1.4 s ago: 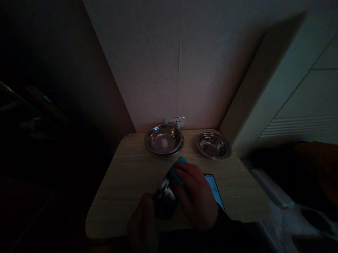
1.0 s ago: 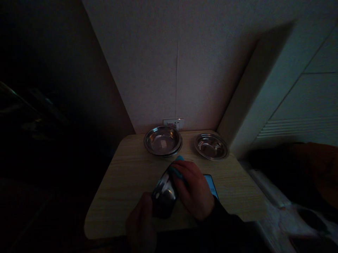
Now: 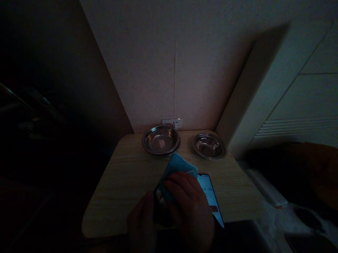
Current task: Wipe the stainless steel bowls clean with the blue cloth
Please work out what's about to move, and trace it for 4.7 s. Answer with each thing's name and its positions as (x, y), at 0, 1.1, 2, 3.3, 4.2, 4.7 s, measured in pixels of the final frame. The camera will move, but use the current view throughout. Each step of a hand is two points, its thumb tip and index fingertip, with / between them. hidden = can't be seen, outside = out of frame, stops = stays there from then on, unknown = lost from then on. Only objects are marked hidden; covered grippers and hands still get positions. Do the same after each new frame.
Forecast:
stainless steel bowl: (163, 201) (158, 211) (161, 198) (149, 209) (151, 204) (156, 196)
blue cloth: (177, 171) (171, 175) (179, 178) (166, 172) (166, 169) (176, 186)
left hand: (152, 191)/(158, 196) (150, 192)/(155, 201) (138, 199)/(142, 195) (138, 200)/(143, 202) (138, 197)/(143, 199) (129, 200)/(136, 200)
right hand: (166, 195)/(161, 186) (164, 204)/(153, 190) (181, 193)/(173, 182) (155, 207)/(145, 191) (159, 201)/(149, 186) (178, 178)/(171, 171)

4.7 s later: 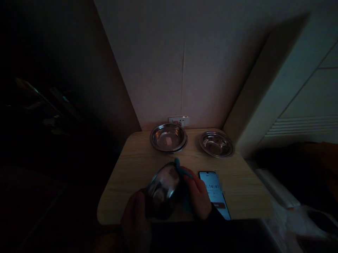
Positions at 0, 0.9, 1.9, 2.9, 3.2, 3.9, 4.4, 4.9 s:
stainless steel bowl: (163, 190) (160, 200) (163, 203) (168, 197) (167, 196) (168, 194) (167, 184) (162, 185)
blue cloth: (183, 181) (176, 173) (178, 172) (179, 169) (179, 166) (179, 169) (183, 175) (179, 182)
left hand: (139, 192)/(144, 193) (152, 191)/(153, 196) (157, 196)/(159, 202) (154, 195)/(159, 202) (155, 194)/(160, 200) (151, 194)/(155, 199) (164, 202)/(167, 195) (166, 201)/(170, 197)
right hand: (184, 174)/(177, 167) (175, 205)/(164, 190) (177, 198)/(166, 187) (179, 189)/(171, 180) (176, 192)/(166, 183) (180, 178)/(172, 168) (184, 198)/(175, 183) (179, 214)/(171, 196)

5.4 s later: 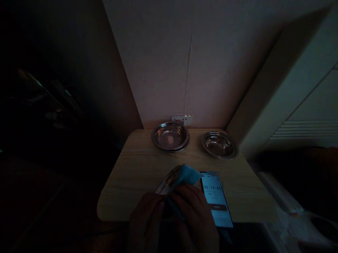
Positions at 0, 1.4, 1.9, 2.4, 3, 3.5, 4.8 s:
stainless steel bowl: (168, 186) (168, 184) (173, 189) (171, 194) (168, 206) (171, 193) (169, 183)
left hand: (161, 203)/(168, 201) (169, 202)/(174, 193) (163, 207)/(171, 201) (159, 201)/(166, 200) (160, 204)/(165, 201) (153, 198)/(158, 196) (166, 206)/(171, 191)
right hand: (178, 210)/(170, 191) (183, 205)/(177, 184) (190, 196)/(183, 177) (184, 189)/(177, 173) (181, 211)/(173, 190) (190, 181)/(182, 169) (184, 210)/(176, 186)

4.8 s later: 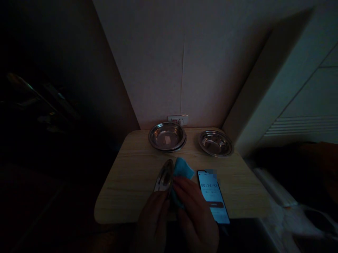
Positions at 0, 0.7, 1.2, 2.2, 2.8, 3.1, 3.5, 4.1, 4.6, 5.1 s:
stainless steel bowl: (166, 183) (169, 186) (168, 186) (169, 192) (160, 196) (163, 188) (158, 194) (159, 190) (161, 193) (162, 196)
blue cloth: (182, 174) (181, 186) (180, 185) (186, 187) (181, 170) (181, 186) (177, 167) (194, 188) (176, 176) (179, 178)
left hand: (163, 206)/(168, 191) (162, 207)/(167, 194) (159, 211)/(163, 197) (150, 207)/(151, 197) (146, 200)/(146, 195) (142, 196)/(145, 193) (142, 205)/(141, 201) (134, 185)/(144, 181) (147, 194)/(148, 192) (147, 192)/(151, 196)
right hand: (180, 208)/(172, 186) (183, 186)/(174, 170) (183, 182)/(174, 168) (185, 167)/(175, 165) (171, 194)/(159, 180) (183, 169)/(174, 162) (168, 188)/(157, 174) (196, 170)/(189, 166) (160, 209)/(150, 197) (175, 182)/(165, 172)

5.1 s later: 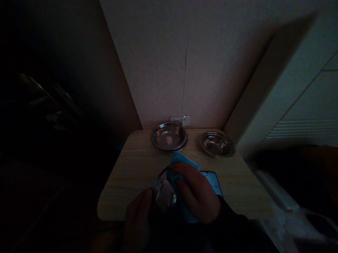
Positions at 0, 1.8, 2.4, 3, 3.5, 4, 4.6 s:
stainless steel bowl: (164, 195) hidden (162, 183) (164, 184) (164, 180) (168, 186) hidden
blue cloth: (181, 177) (181, 178) (181, 175) (182, 169) (179, 181) (185, 174) (188, 177)
right hand: (177, 181)/(168, 171) (177, 193)/(169, 176) (178, 196)/(168, 183) (178, 193)/(169, 181) (172, 210)/(161, 201) (179, 197)/(171, 186) (176, 204)/(165, 192)

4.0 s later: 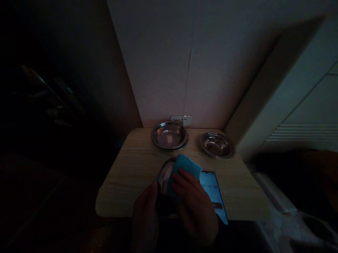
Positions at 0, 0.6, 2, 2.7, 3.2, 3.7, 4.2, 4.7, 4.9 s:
stainless steel bowl: (167, 184) hidden hidden (177, 192) (182, 192) (183, 191) (181, 191) (176, 192) (175, 191)
blue cloth: (184, 173) (188, 176) (192, 174) (189, 176) (194, 189) (196, 189) (194, 175) (188, 169) (185, 172)
left hand: (156, 182)/(163, 184) (162, 188)/(164, 187) (165, 189)/(166, 190) (168, 187)/(171, 189) (169, 188)/(175, 196) (171, 186)/(176, 196) (171, 186)/(174, 192) (170, 183)/(174, 190) (168, 184)/(171, 190)
right hand: (178, 196)/(170, 184) (175, 202)/(165, 190) (181, 195)/(172, 180) (187, 183)/(180, 170) (191, 181)/(184, 171) (195, 177)/(186, 167) (193, 183)/(185, 172) (186, 183)/(178, 172) (183, 182)/(174, 173)

